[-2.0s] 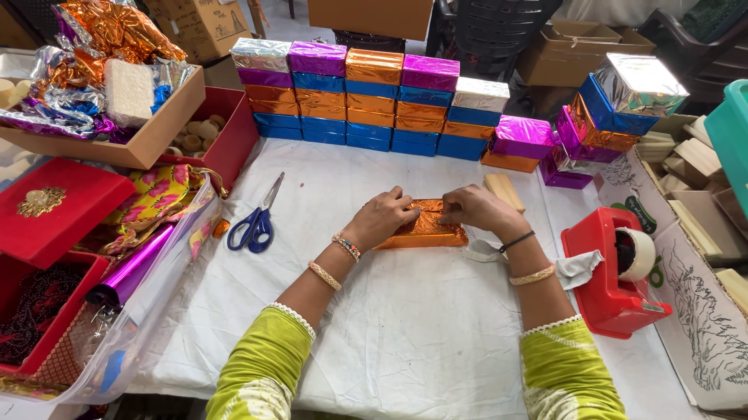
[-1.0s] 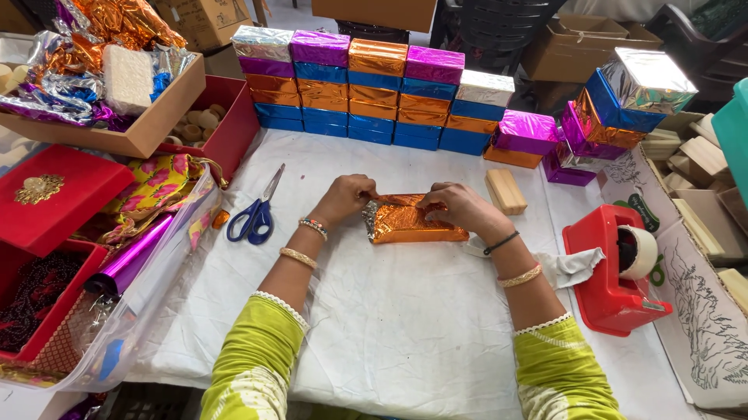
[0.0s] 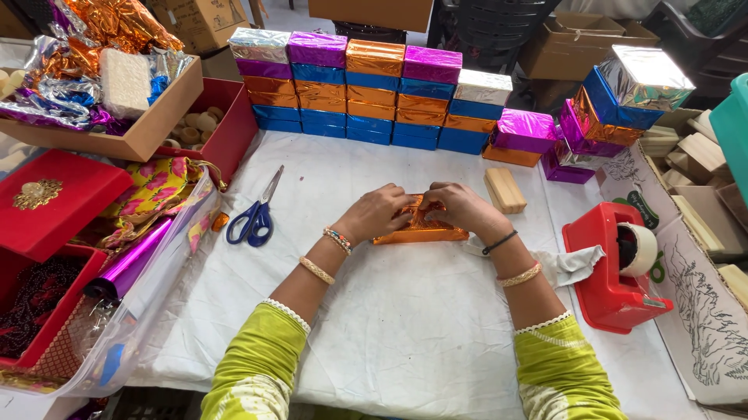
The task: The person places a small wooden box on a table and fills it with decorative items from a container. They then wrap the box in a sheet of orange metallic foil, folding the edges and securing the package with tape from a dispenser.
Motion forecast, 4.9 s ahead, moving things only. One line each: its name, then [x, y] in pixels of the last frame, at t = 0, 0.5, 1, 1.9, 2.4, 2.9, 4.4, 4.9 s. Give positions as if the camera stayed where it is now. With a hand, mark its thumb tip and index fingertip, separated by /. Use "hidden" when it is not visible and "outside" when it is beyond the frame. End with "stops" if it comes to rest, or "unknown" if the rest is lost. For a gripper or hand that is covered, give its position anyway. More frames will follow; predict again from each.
strip of clear tape: hidden hidden hidden [651, 283] [664, 292] [661, 306] hidden hidden
left hand: [411, 217]/[411, 203] [411, 222]/[401, 216] [412, 237]/[404, 217] [412, 239]/[404, 217] [412, 239]/[404, 218] [413, 240]/[404, 218] [415, 241]/[404, 220] [413, 241]/[401, 223]
right hand: [430, 217]/[423, 208] [459, 195]/[455, 187] [672, 266]/[684, 265] [661, 281]/[656, 285] [670, 292]/[686, 283] [669, 303]/[694, 305] [539, 274]/[552, 266] [426, 201]/[428, 192]

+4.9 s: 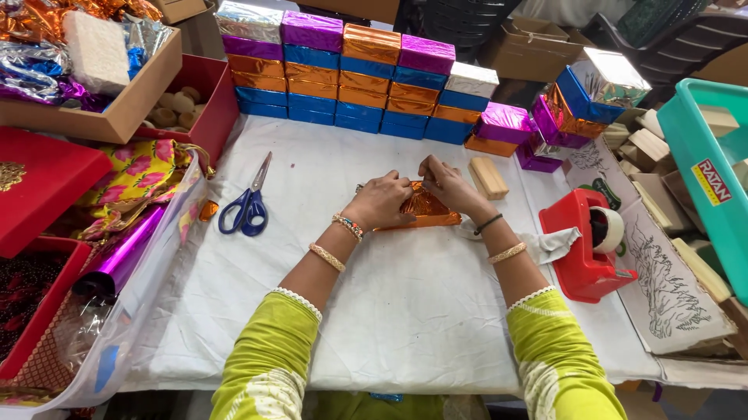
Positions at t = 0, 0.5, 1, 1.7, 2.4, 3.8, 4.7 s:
strip of clear tape: hidden hidden [454, 179] [442, 180] [440, 182] [426, 191] [429, 187]
right hand: [423, 183]/[425, 174] [422, 188]/[426, 175] [455, 173]/[458, 170] [443, 178]/[443, 173] [443, 178]/[441, 177] [429, 193]/[431, 191] [430, 181]/[433, 182]

